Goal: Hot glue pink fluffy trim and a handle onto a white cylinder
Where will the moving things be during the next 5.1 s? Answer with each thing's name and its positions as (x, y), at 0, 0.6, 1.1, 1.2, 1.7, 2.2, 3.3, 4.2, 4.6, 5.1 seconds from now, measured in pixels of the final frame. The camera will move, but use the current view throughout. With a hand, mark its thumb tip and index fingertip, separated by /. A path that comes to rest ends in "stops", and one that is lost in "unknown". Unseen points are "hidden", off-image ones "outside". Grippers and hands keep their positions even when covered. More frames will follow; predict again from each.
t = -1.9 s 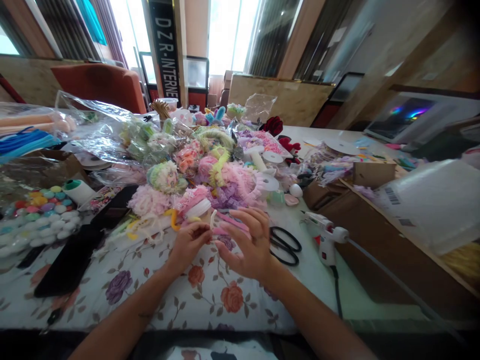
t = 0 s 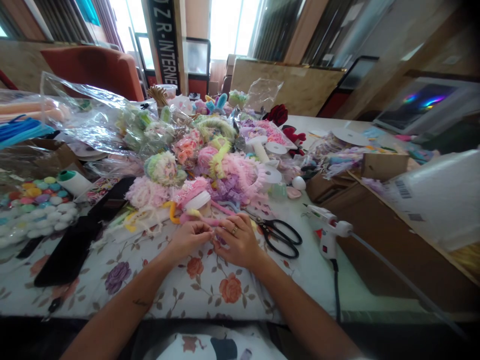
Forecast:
left hand: (214, 233)/(212, 237) (213, 232)/(210, 236) (213, 223)/(212, 231) (213, 222)/(211, 230) (213, 228)/(208, 232) (214, 228)/(211, 232) (214, 227)/(210, 233) (213, 225)/(208, 232) (212, 228)/(210, 234) (211, 229)/(211, 236)

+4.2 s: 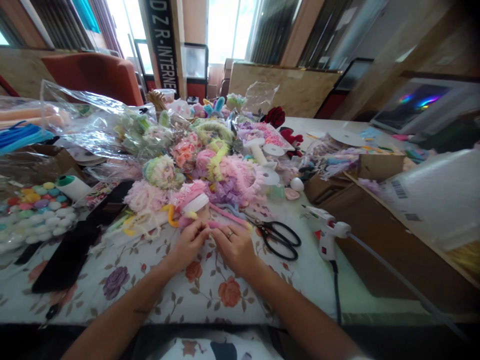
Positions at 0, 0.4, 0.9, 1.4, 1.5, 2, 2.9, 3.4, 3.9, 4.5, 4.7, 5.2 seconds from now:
short white pipe cleaner: hidden (209, 233) (217, 238) (219, 230) (219, 229) (221, 240) (218, 229) (216, 223) (219, 228) (217, 225) (216, 225) (209, 228)
left hand: (211, 228)/(207, 235) (210, 231)/(208, 237) (209, 232)/(209, 239) (211, 232)/(209, 239) (210, 232)/(209, 239) (206, 233)/(213, 237) (209, 235)/(209, 240) (211, 229)/(209, 237) (208, 235)/(212, 240) (214, 233)/(213, 235) (213, 232)/(213, 234) (214, 240)/(213, 242)
right hand: (216, 235)/(209, 233) (212, 232)/(215, 243) (213, 234)/(214, 240) (216, 234)/(219, 245) (214, 234)/(218, 245) (215, 231)/(213, 240) (217, 237)/(211, 237) (216, 233)/(212, 236) (212, 239)/(216, 245) (213, 240)/(213, 245) (213, 241)/(214, 246) (218, 243)/(221, 248)

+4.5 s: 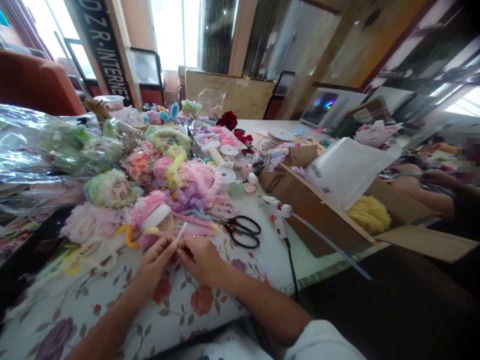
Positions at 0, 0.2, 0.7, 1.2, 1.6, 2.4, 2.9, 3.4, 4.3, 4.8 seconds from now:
short white pipe cleaner: (181, 233) (179, 233) (169, 239) (178, 238) (182, 235) hidden hidden hidden (175, 243) (176, 243)
right hand: (178, 250)/(178, 255) (177, 252)/(178, 256) (177, 253)/(184, 257) (185, 252)/(185, 256) (181, 243)/(181, 248) (182, 245)/(171, 244) (184, 245)/(173, 240) (183, 246)/(172, 244) (177, 249)/(170, 251) (180, 241)/(178, 247)

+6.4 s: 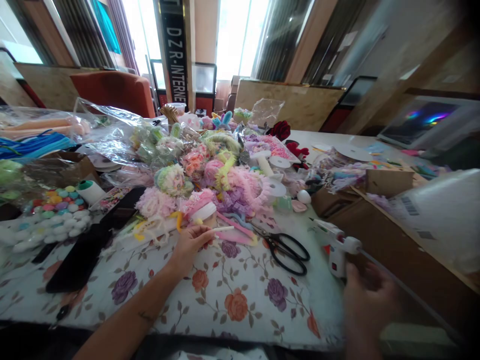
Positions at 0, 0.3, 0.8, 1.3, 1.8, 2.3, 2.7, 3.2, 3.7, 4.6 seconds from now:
white hot glue gun: (337, 246) (338, 244) (264, 250) (252, 254) (249, 253) (251, 253) (250, 253) (305, 252) (338, 242) (338, 245)
right hand: (348, 262)/(358, 262) (322, 247)/(334, 256) (251, 257)/(245, 258) (238, 262)/(238, 273) (236, 264)/(238, 276) (238, 261)/(239, 275) (237, 262)/(237, 270) (291, 251)/(286, 252) (327, 248)/(329, 255) (223, 233)/(221, 236)

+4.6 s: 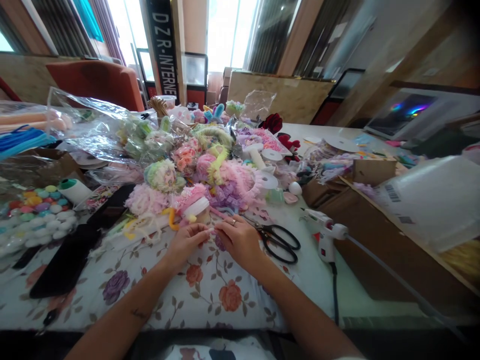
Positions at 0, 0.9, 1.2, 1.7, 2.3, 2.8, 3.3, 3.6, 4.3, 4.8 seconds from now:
short white pipe cleaner: (211, 230) (211, 232) (211, 233) (212, 237) (212, 243) (217, 246) (214, 240) hidden hidden hidden
left hand: (211, 230)/(209, 234) (212, 230)/(209, 236) (212, 231)/(209, 237) (209, 236)/(208, 240) (209, 241)/(206, 244) (212, 238)/(209, 242) (212, 236)/(208, 240) stops
right hand: (215, 227)/(214, 230) (215, 237)/(211, 230) (217, 237)/(210, 233) (218, 236)/(211, 239) (215, 239)/(215, 245) (214, 235)/(218, 239) (213, 233)/(215, 241) (215, 233)/(215, 241) (213, 236)/(209, 241) (214, 232)/(217, 243)

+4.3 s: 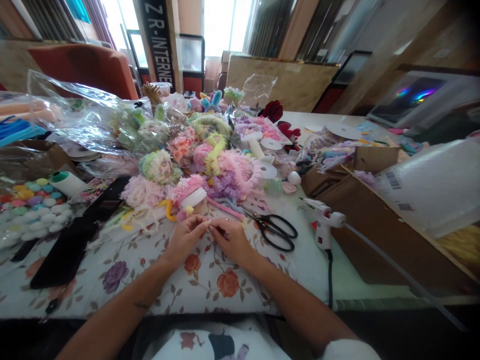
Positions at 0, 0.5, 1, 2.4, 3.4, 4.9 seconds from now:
short white pipe cleaner: hidden hidden (216, 234) (213, 213) (205, 212) (206, 212)
black scissors: (267, 226) (267, 226) (267, 226) (267, 226) (262, 221) (236, 253)
left hand: (210, 221)/(207, 227) (211, 225)/(209, 230) (206, 228)/(210, 233) (207, 220)/(207, 222) (204, 215)/(201, 221) (204, 217)/(204, 216)
right hand: (210, 226)/(207, 232) (212, 223)/(215, 233) (210, 225)/(214, 234) (209, 224)/(209, 230) (254, 221)/(252, 216) (229, 260)/(244, 261)

